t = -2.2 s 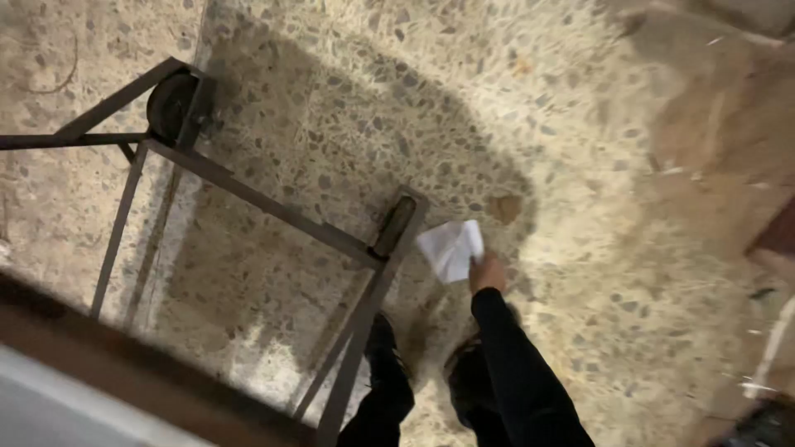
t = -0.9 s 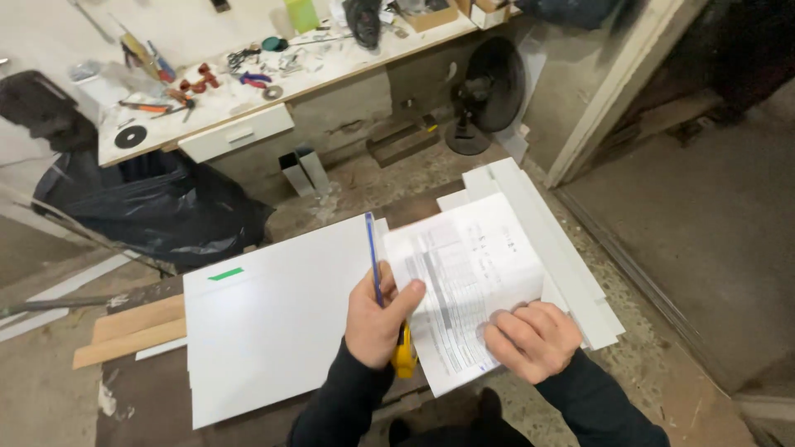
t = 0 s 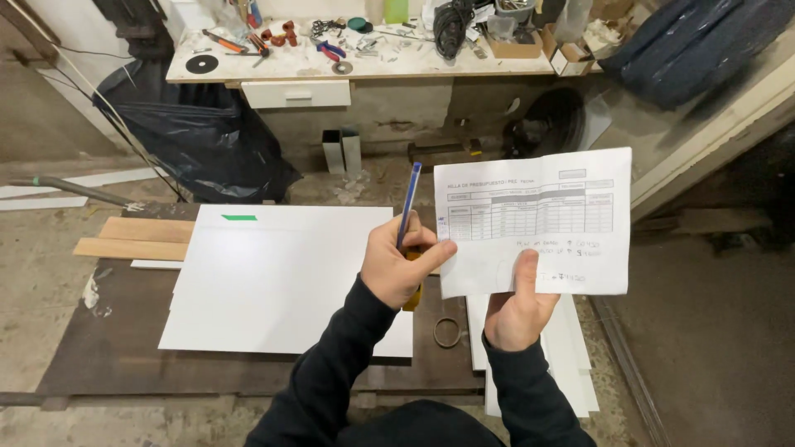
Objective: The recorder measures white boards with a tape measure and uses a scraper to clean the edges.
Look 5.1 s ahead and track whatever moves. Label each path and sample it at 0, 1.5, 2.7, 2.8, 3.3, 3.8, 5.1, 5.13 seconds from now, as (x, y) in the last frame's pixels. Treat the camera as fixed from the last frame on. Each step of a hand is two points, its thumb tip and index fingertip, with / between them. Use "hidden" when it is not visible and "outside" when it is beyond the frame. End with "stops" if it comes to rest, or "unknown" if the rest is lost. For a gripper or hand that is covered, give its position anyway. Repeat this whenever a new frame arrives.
printed paper sheet: (532, 223) (510, 247) (518, 308) (514, 315) stops
yellow tape measure: (411, 286) (383, 298) (354, 396) (368, 408) (400, 373) (371, 385) (387, 365) (387, 366)
blue ballpoint pen: (407, 206) (357, 223) (325, 339) (333, 351) (384, 318) (374, 309) (370, 258) (368, 259)
left hand: (450, 248)/(409, 251) (409, 251)/(372, 269) (354, 349)/(342, 363) (365, 359)/(353, 372) (399, 341)/(383, 348) (358, 342)/(355, 332) (357, 271)/(358, 266) (356, 272)/(357, 267)
right hand: (530, 253)/(545, 222) (489, 278)/(509, 249) (520, 313)/(498, 329) (484, 335)/(468, 351) (397, 357)/(398, 350) (375, 376)/(372, 380) (389, 350)/(380, 370) (389, 349)/(381, 369)

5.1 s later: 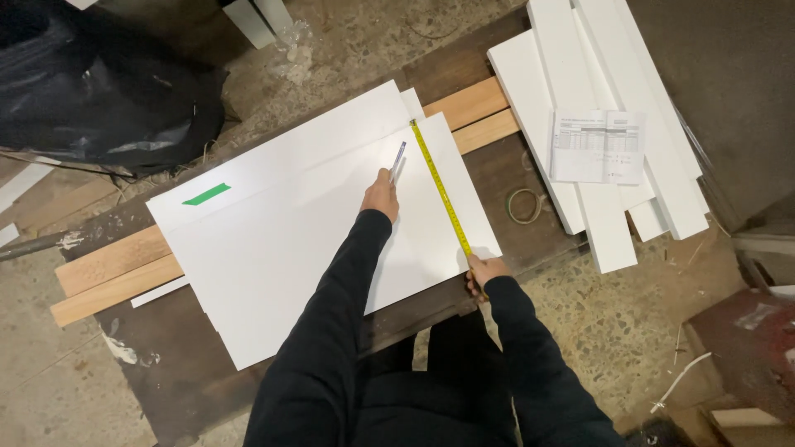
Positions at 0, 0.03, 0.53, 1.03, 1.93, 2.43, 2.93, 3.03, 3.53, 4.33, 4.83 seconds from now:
yellow tape measure: (476, 271) (476, 272) (495, 287) (504, 276) hidden hidden hidden hidden hidden hidden hidden
blue ballpoint pen: (397, 163) (396, 165) (390, 169) (384, 175) (218, 317) outside outside outside (576, 431) (553, 432) outside
rectangular white board: (333, 238) (333, 238) (333, 238) (329, 236) (358, 224) (333, 290) outside outside outside outside outside
left hand: (391, 186)/(388, 180) (391, 189)/(388, 182) (387, 192)/(384, 185) (380, 197)/(379, 184) (241, 321)/(234, 328) outside outside outside (560, 446)/(553, 423) outside/(539, 407) outside/(540, 432)
right hand: (470, 255)/(470, 278) (470, 254)/(471, 277) (490, 277)/(492, 296) (488, 262)/(493, 278) (474, 172)/(495, 194) unknown

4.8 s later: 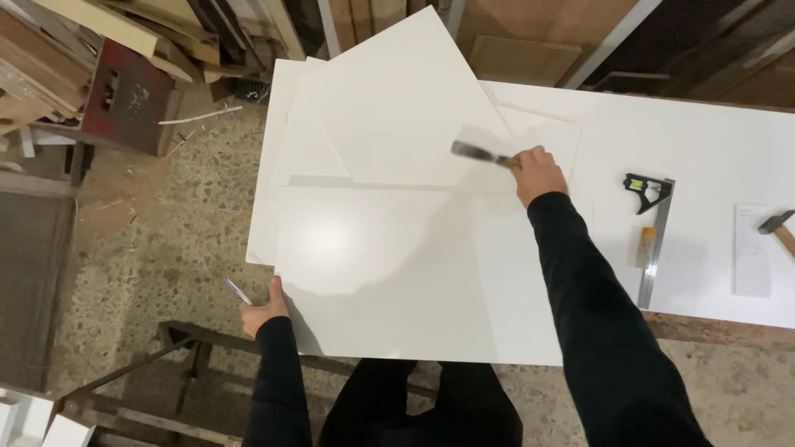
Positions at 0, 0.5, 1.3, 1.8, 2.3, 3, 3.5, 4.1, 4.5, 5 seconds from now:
blue ballpoint pen: (238, 293) (251, 253) (468, 184) stops
rectangular white board: (416, 273) (431, 247) stops
wooden-handled metal scraper: (492, 156) (645, 330) (602, 353) (605, 329) (609, 340) (615, 303) (618, 240) (620, 242) (626, 210) (677, 186)
left hand: (277, 280)/(252, 307) (290, 243)/(262, 265) (465, 196)/(457, 195) stops
right hand: (514, 169)/(518, 164) (630, 350)/(628, 356) (600, 379)/(607, 350) (603, 358)/(611, 329) (614, 354)/(617, 328) (615, 325)/(618, 301) (613, 261)/(617, 244) (620, 248)/(621, 230) (625, 234)/(624, 213) (684, 208)/(683, 180)

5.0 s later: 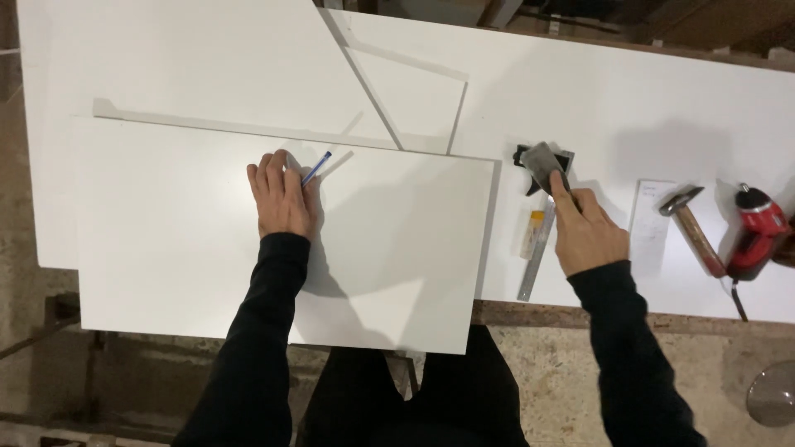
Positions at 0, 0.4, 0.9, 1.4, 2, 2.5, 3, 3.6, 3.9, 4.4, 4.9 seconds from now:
blue ballpoint pen: (316, 169) (286, 166) (284, 157) (286, 169) (287, 165) (269, 198) (271, 188) (272, 188) (271, 184) (273, 187) (277, 188)
wooden-handled metal scraper: (554, 178) (519, 177) (528, 175) (515, 170) (503, 161) (514, 174) (481, 159) (445, 156) (483, 166) (425, 158) (358, 150)
left hand: (307, 182)/(296, 180) (286, 186)/(276, 186) (284, 178)/(273, 174) (285, 181)/(274, 178) (291, 184)/(278, 184) (276, 206)/(261, 203) (277, 203)/(267, 206) (275, 202)/(262, 205) (277, 202)/(266, 207) (277, 201)/(264, 206) (283, 205)/(269, 209)
right hand: (559, 206)/(562, 169) (555, 194)/(516, 169) (566, 185)/(528, 170) (557, 186)/(513, 164) (554, 173)/(513, 158) (551, 174)/(509, 163) (530, 166)/(485, 151) (484, 163)/(449, 147) (530, 180)/(483, 161) (456, 162)/(427, 149) (394, 158)/(364, 145)

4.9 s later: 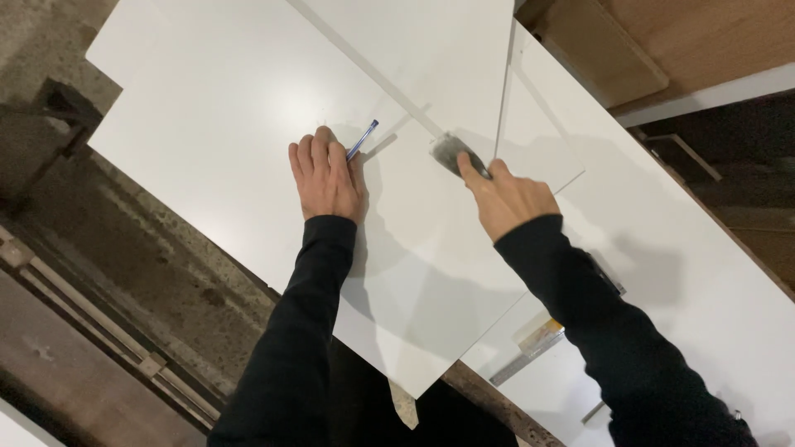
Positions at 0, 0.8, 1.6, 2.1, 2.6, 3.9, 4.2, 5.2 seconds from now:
blue ballpoint pen: (361, 140) (367, 147) (347, 149) (346, 160) (336, 161) (319, 155) (316, 152) outside
wooden-handled metal scraper: (463, 161) (430, 145) (379, 87) (357, 63) outside outside outside (139, 175)
left hand: (355, 159)/(341, 154) (356, 159)/(342, 157) (346, 157)/(332, 154) (344, 169)/(330, 162) (339, 161)/(326, 161) (319, 149)/(310, 156) (316, 144)/(310, 160) (65, 3)/(71, 13)
right hand: (490, 192)/(471, 161) (453, 173)/(437, 140) (394, 109)/(378, 79) (375, 90)/(363, 57) (291, 5)/outside outside outside (121, 190)/(168, 160)

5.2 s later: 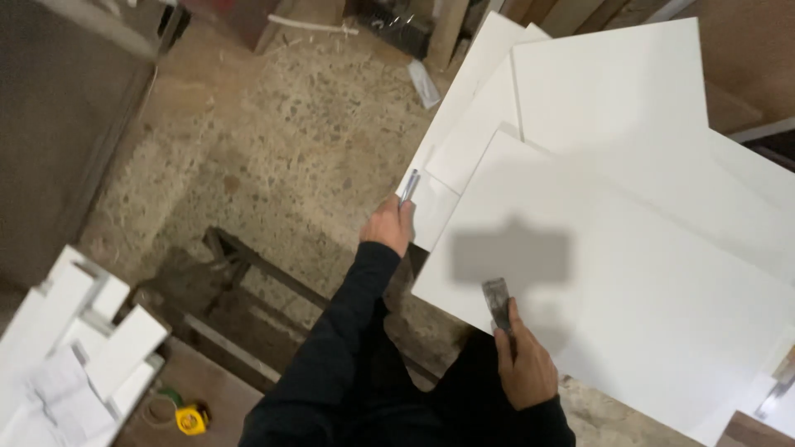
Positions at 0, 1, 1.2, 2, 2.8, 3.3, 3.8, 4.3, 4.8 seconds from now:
blue ballpoint pen: (409, 190) (458, 190) (501, 152) (508, 148) (504, 159) (508, 157) (512, 146) (506, 152) (504, 151)
rectangular white board: (609, 292) (603, 283) (622, 269) (616, 277) stops
wooden-handled metal scraper: (502, 315) (486, 327) (498, 284) (501, 159) (537, 128) (541, 122) (570, 93) (589, 76) (603, 86)
left hand: (408, 203)/(398, 206) (453, 216)/(444, 212) (480, 178)/(481, 168) (468, 196)/(480, 186) (475, 195)/(479, 182) (475, 198)/(472, 184) (481, 185)/(483, 175) stops
right hand: (499, 331)/(516, 298) (470, 314)/(495, 323) (485, 274)/(520, 277) (482, 169)/(509, 155) (523, 133)/(542, 127) (525, 126)/(544, 120) (553, 101)/(573, 93) (571, 83)/(592, 76) (581, 93)/(610, 86)

